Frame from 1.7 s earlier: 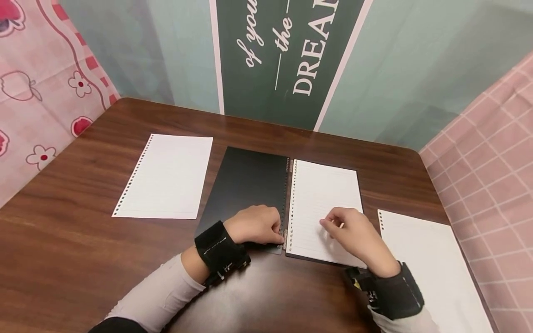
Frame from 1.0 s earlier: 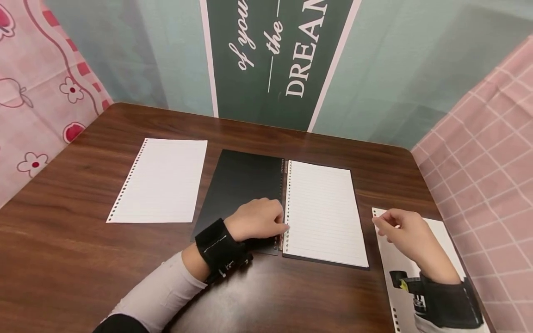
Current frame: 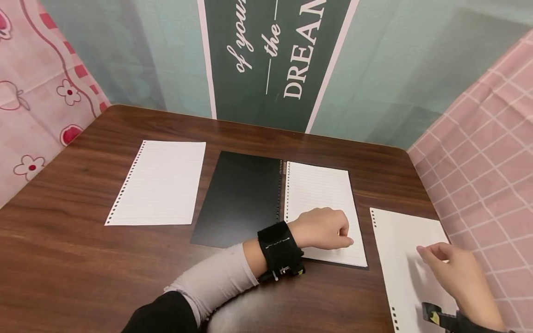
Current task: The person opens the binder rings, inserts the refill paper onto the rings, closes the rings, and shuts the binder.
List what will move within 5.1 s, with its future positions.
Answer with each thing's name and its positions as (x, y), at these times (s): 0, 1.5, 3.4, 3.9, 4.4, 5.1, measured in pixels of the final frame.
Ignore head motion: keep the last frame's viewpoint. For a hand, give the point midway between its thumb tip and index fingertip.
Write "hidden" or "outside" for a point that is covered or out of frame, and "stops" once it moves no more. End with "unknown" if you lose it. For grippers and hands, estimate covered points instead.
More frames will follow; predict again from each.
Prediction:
cream refill sheet with holes at both ends: (421, 271) (421, 271) hidden hidden hidden (431, 241)
left hand: (351, 248) (381, 263) (376, 214) (373, 200) (376, 199) (391, 233)

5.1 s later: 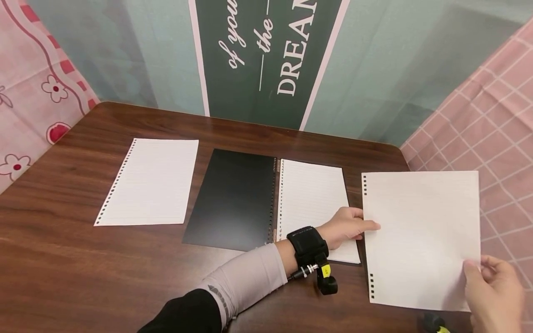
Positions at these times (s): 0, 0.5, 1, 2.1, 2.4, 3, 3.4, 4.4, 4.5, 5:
cream refill sheet with holes at both ends: (422, 239) (424, 237) (427, 236) (402, 226) (393, 221) (375, 211) (363, 205) (333, 196) (331, 196) (320, 195)
left hand: (383, 230) (385, 239) (384, 236) (366, 220) (358, 215) (342, 206) (331, 201) (303, 193) (300, 193) (293, 191)
right hand: (484, 264) (487, 260) (492, 260) (464, 250) (453, 245) (432, 232) (417, 223) (382, 212) (380, 211) (369, 210)

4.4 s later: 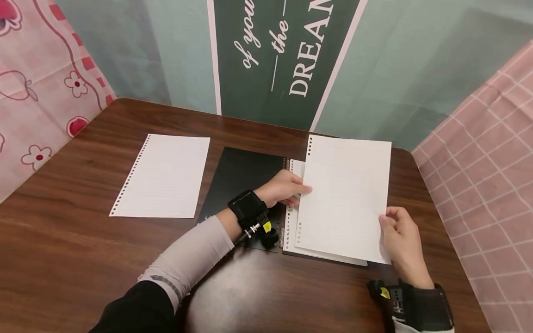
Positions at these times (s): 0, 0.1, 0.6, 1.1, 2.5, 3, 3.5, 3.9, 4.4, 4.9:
cream refill sheet with holes at both ends: (345, 196) (343, 196) (333, 195) (332, 197) (325, 204) (324, 204) stops
left hand: (313, 194) (310, 193) (303, 191) (299, 195) (299, 200) (298, 198) (302, 201) (299, 197) (296, 193) (299, 159)
right hand: (393, 216) (391, 215) (379, 213) (379, 215) (372, 222) (365, 190) (331, 198) (330, 204) stops

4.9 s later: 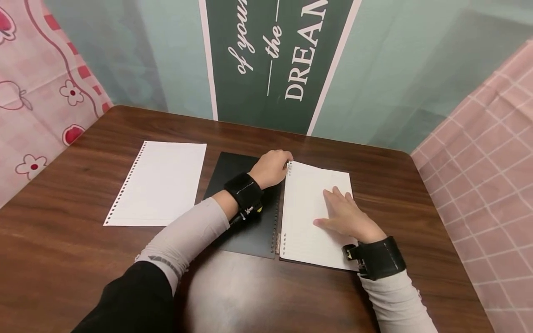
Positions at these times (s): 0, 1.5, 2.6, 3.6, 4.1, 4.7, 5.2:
left hand: (295, 163) (295, 171) (297, 175) (295, 238) (288, 250) stops

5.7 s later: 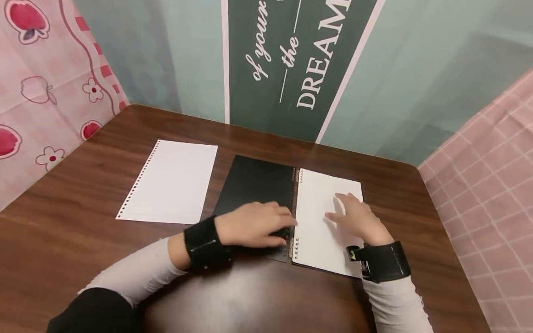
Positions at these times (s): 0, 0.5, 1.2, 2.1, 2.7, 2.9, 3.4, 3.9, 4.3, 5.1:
left hand: (295, 237) (231, 180) (180, 165) (156, 172) (161, 180) (160, 175) (161, 174) (161, 173) (160, 170) (146, 166)
right hand: (339, 207) (331, 178) (314, 173) (290, 169) (276, 170) (271, 170) (260, 170) (247, 171) (240, 170) (236, 167)

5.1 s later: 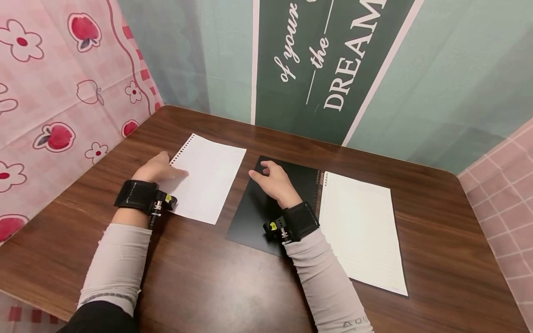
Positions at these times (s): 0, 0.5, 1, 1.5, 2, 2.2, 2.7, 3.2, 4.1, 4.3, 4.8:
white refill sheet with a full row of holes: (203, 178) (205, 178) (202, 170) (201, 163) (201, 157) (203, 157) (208, 157) (214, 157) (219, 157) (222, 159) (230, 159)
left hand: (178, 164) (179, 164) (176, 154) (173, 148) (174, 144) (175, 143) (181, 144) (187, 145) (193, 146) (196, 147) (202, 151)
right hand: (261, 167) (259, 166) (258, 166) (255, 168) (250, 167) (247, 166) (243, 165) (243, 164) (246, 165) (250, 164) (258, 163)

